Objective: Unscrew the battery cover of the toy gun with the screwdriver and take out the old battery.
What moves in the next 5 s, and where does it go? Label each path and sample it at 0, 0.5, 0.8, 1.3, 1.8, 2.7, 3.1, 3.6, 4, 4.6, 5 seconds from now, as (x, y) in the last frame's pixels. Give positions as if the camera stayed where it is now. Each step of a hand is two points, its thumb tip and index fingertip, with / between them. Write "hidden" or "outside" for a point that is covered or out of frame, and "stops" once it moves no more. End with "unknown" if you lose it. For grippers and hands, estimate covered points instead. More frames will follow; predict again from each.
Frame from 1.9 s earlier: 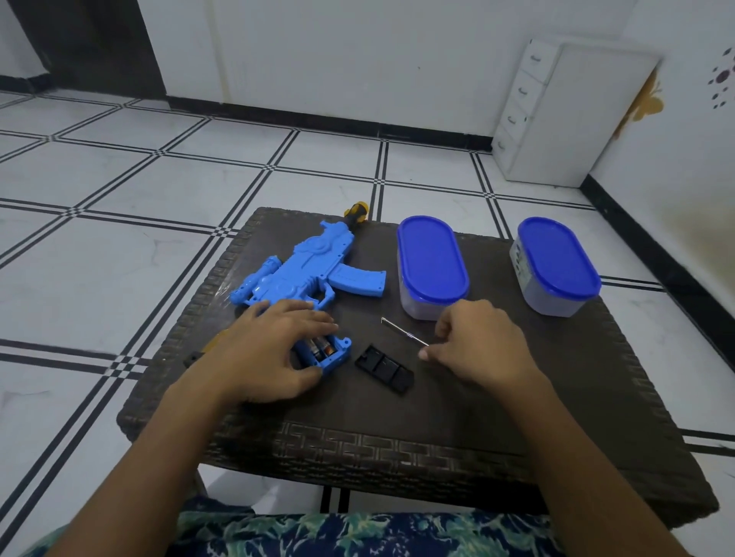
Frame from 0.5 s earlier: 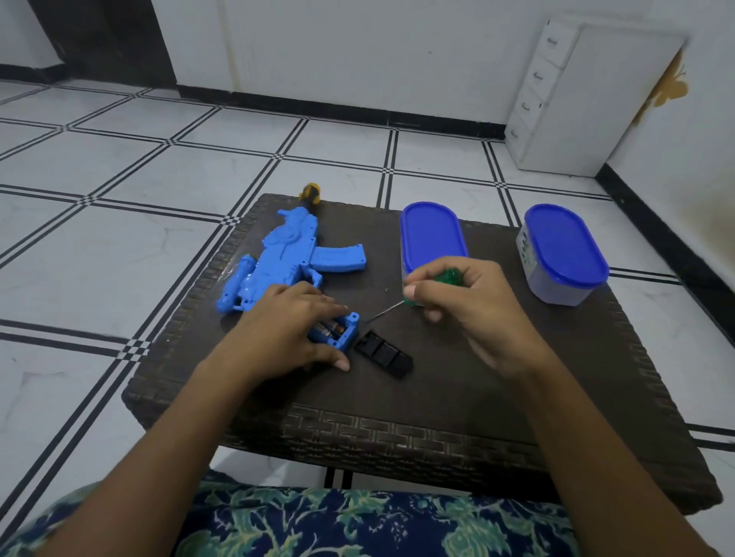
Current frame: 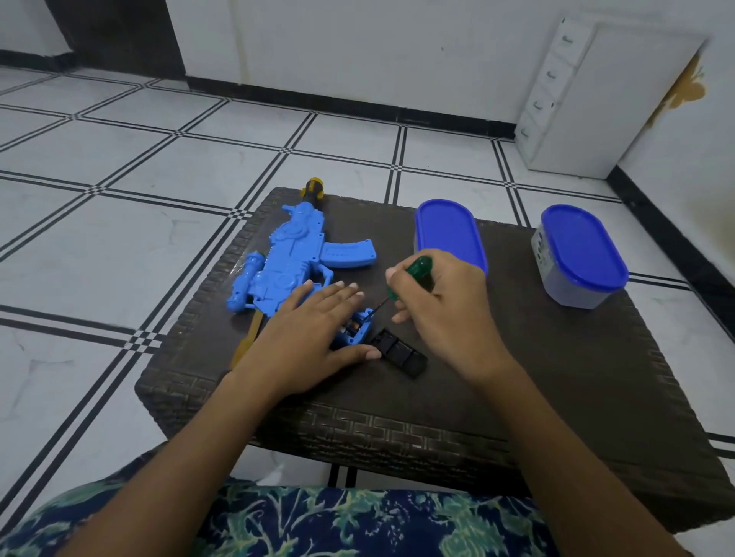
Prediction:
green-handled screwdriver: (402, 285) (389, 281) (395, 281) (393, 283) (387, 287) (438, 282) (426, 298) (433, 312) (428, 289) (400, 287) (399, 284)
copper and black battery: (353, 327) (353, 327) (353, 327) (353, 327) (345, 317) (342, 293) (387, 313) (420, 329) stops
left hand: (380, 348)/(368, 286) (378, 342)/(369, 285) (372, 351)/(364, 285) (369, 355)/(356, 285) (367, 350)/(348, 286) (328, 288)/(331, 286) (387, 312)/(387, 302) (362, 356)/(364, 306) (372, 357)/(364, 308) (373, 356)/(365, 297) (373, 355)/(364, 296)
right hand: (395, 267)/(397, 284) (376, 264)/(384, 282) (386, 264)/(394, 282) (388, 262)/(397, 279) (380, 268)/(387, 286) (419, 253)/(413, 272) (382, 322)/(394, 313) (422, 332)/(445, 333) (427, 239)/(406, 278) (381, 258)/(389, 292) (385, 254)/(391, 291)

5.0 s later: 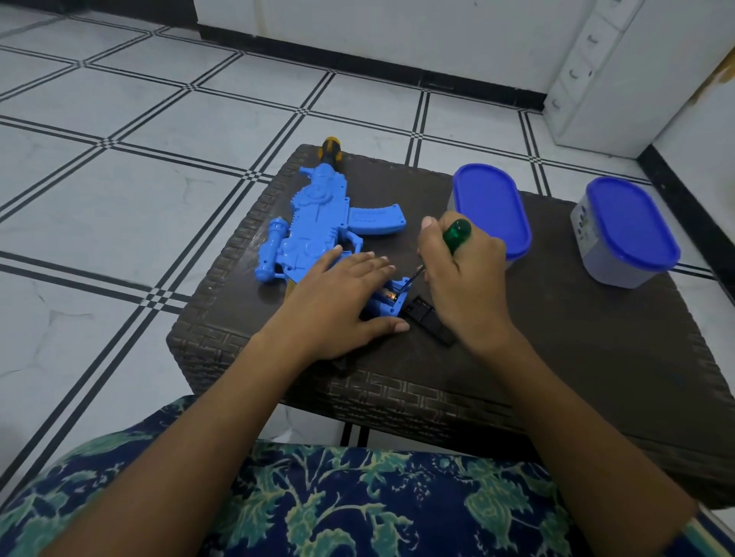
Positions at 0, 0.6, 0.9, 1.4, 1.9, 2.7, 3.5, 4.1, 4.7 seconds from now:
blue toy gun: (315, 227) (315, 227) (315, 227) (315, 227) (315, 227) (315, 227) (319, 218) (323, 219) (364, 176)
green-handled screwdriver: (443, 248) (441, 241) (438, 238) (460, 250) (489, 241) (474, 286) (421, 277) (408, 280) (402, 264)
copper and black battery: (387, 294) (387, 294) (387, 294) (388, 291) (389, 249) (458, 297) hidden hidden hidden
left hand: (410, 321)/(398, 261) (409, 319)/(399, 261) (411, 315)/(398, 260) (402, 290)/(397, 262) (397, 249)/(393, 258) (421, 287)/(410, 259) (352, 263)/(336, 236) (323, 287)/(289, 231) (307, 252)/(297, 186)
right hand: (431, 216)/(434, 256) (430, 208)/(432, 254) (423, 207)/(427, 254) (466, 209)/(448, 243) (493, 193)/(476, 232) (449, 305)/(471, 304) (370, 297)/(406, 281) (356, 294)/(391, 274) (368, 252)/(394, 274)

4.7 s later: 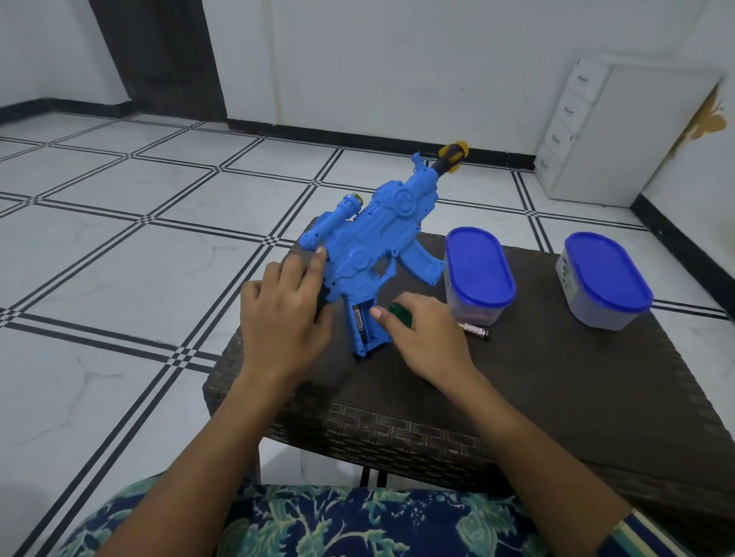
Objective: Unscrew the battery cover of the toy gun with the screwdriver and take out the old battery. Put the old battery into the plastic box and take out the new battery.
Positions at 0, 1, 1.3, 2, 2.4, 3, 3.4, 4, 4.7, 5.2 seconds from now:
blue toy gun: (367, 243) (345, 273) (343, 279) (347, 275) (343, 289) stops
green-handled screwdriver: (402, 315) (371, 319) (381, 314) (482, 326) (500, 341) (538, 374) (592, 395) stops
copper and black battery: (361, 322) hidden hidden (453, 355) stops
blue oval lid: (608, 271) (608, 271) (608, 271) (608, 271) (608, 271) (608, 271) (608, 271) (610, 271) (618, 255) (472, 250)
clear plastic box: (597, 302) (597, 302) (597, 302) (597, 302) (597, 302) (597, 302) (601, 302) (594, 310) (573, 302) (564, 299)
left hand: (322, 308)/(313, 255) (328, 321)/(310, 289) (329, 324)/(313, 306) (362, 323)/(354, 290) (463, 349)/(470, 314) (509, 360)/(508, 318) (573, 327)/(576, 302) (606, 303)/(597, 302) (629, 267)/(624, 260) (446, 259)/(436, 256)
right hand: (373, 306)/(397, 324) (359, 322)/(353, 316) (356, 315)/(373, 307) (452, 329)/(463, 325) (473, 340)/(477, 333) (523, 363)/(526, 358) (623, 323)/(642, 318) (587, 328)/(626, 301) (565, 341)/(608, 314) (554, 342)/(608, 286)

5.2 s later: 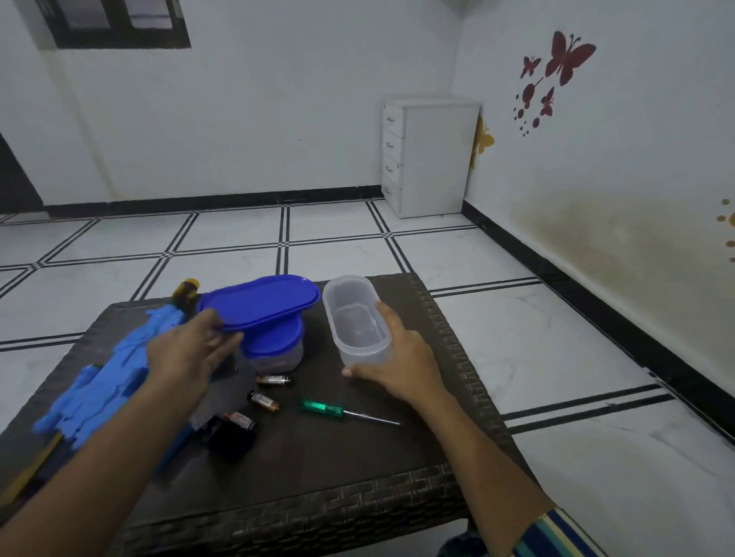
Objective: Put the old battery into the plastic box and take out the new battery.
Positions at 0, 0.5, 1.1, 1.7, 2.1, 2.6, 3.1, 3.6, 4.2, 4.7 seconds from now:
copper and black battery: (273, 380) (273, 380) (269, 382) (271, 389) (271, 391) (275, 395) (280, 392) (304, 325) (368, 306) hidden
copper and black battery: (264, 401) (264, 401) (262, 398) (260, 400) (264, 399) (266, 404) (267, 401) (295, 331) (363, 308) hidden
copper and black battery: (240, 420) (240, 420) (242, 421) (239, 425) (239, 422) (238, 414) (234, 415) (242, 358) (347, 316) hidden
blue oval lid: (258, 301) (269, 307) (269, 307) (269, 307) (269, 307) (269, 307) (269, 307) (269, 307) (269, 307) (274, 302)
left hand: (223, 320)/(218, 318) (229, 354)/(221, 369) (236, 424)/(241, 410) (240, 420)/(240, 413) (235, 417)/(240, 408) (229, 410)/(231, 406) (229, 411)/(226, 410) (246, 357)/(234, 341) (359, 315)/(352, 302) (307, 342)/(279, 299)
right hand: (340, 369)/(379, 301) (316, 334)/(367, 286) (251, 406)/(265, 379) (248, 400)/(265, 370) (259, 399)/(259, 380) (260, 408)/(261, 386) (259, 412)/(259, 392) (288, 332)/(296, 314) (365, 304)/(370, 303) (362, 302)/(360, 297)

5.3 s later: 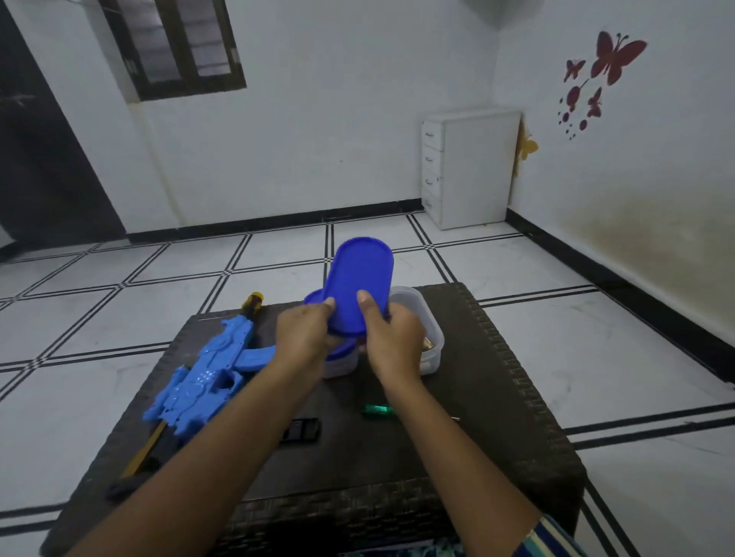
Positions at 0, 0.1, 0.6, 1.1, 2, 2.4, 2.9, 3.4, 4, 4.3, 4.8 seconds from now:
blue oval lid: (358, 285) (382, 293) (404, 315) (404, 315) (407, 327) stops
clear plastic box: (418, 328) (418, 328) (412, 352) (415, 353) (413, 357) hidden hidden hidden hidden hidden (409, 357)
blue oval lid: (326, 324) (326, 324) (326, 324) (326, 324) (326, 324) (330, 327) (328, 329) (326, 329) (323, 326) (319, 319) (325, 302)
clear plastic box: (338, 363) (338, 363) (338, 363) (338, 363) (335, 363) (334, 363) (335, 366) (334, 366) (333, 365) (329, 363) (317, 338)
left hand: (331, 299)/(335, 310) (359, 306)/(360, 322) (396, 323)/(388, 337) (386, 331)/(386, 329) (386, 304)/(382, 296) (320, 295)/(315, 298) (324, 290)/(309, 289) (334, 286)/(306, 288) (325, 274)/(304, 286) (312, 270)/(307, 294) (308, 251)/(320, 296)
right hand: (366, 292)/(367, 322) (399, 287)/(397, 316) (433, 305)/(431, 324) (426, 314)/(435, 313) (399, 303)/(399, 298) (338, 300)/(342, 300) (340, 302)/(342, 292) (338, 309)/(335, 282) (332, 301)/(327, 266) (323, 289)/(331, 258) (316, 263)/(331, 265)

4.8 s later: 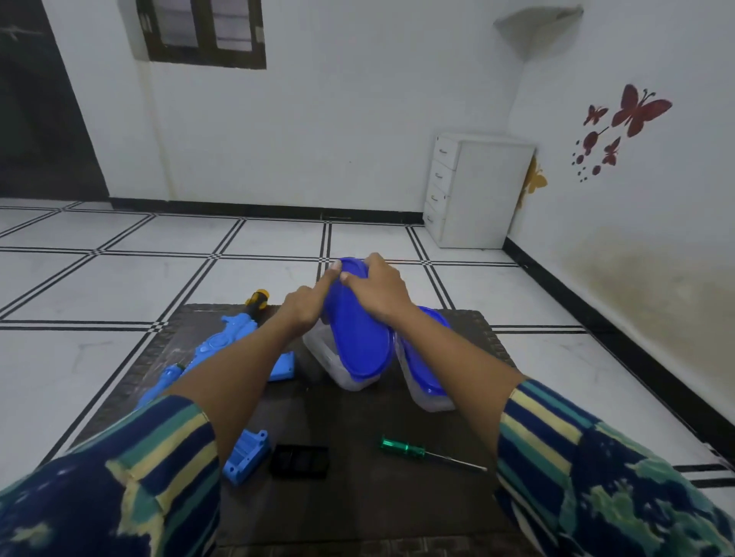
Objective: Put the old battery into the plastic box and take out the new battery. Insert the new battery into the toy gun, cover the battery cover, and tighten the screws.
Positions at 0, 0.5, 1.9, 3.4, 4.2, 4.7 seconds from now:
blue toy gun: (207, 354) (207, 354) (207, 354) (207, 354) (207, 354) (201, 375)
blue oval lid: (357, 318) (426, 340) (442, 355) stops
clear plastic box: (336, 354) (335, 339) (345, 352) stops
white battery: hidden hidden hidden (343, 320) (248, 409) (236, 446)
left hand: (343, 257)/(339, 306) (398, 328)/(392, 330) (310, 381)/(331, 354) (297, 369)/(313, 341) (237, 402)/(240, 404) (197, 414)/(212, 406)
right hand: (345, 271)/(360, 276) (410, 312)/(408, 299) (356, 359)/(334, 361) (348, 344)/(338, 314) (257, 420)/(261, 402) (235, 443)/(245, 433)

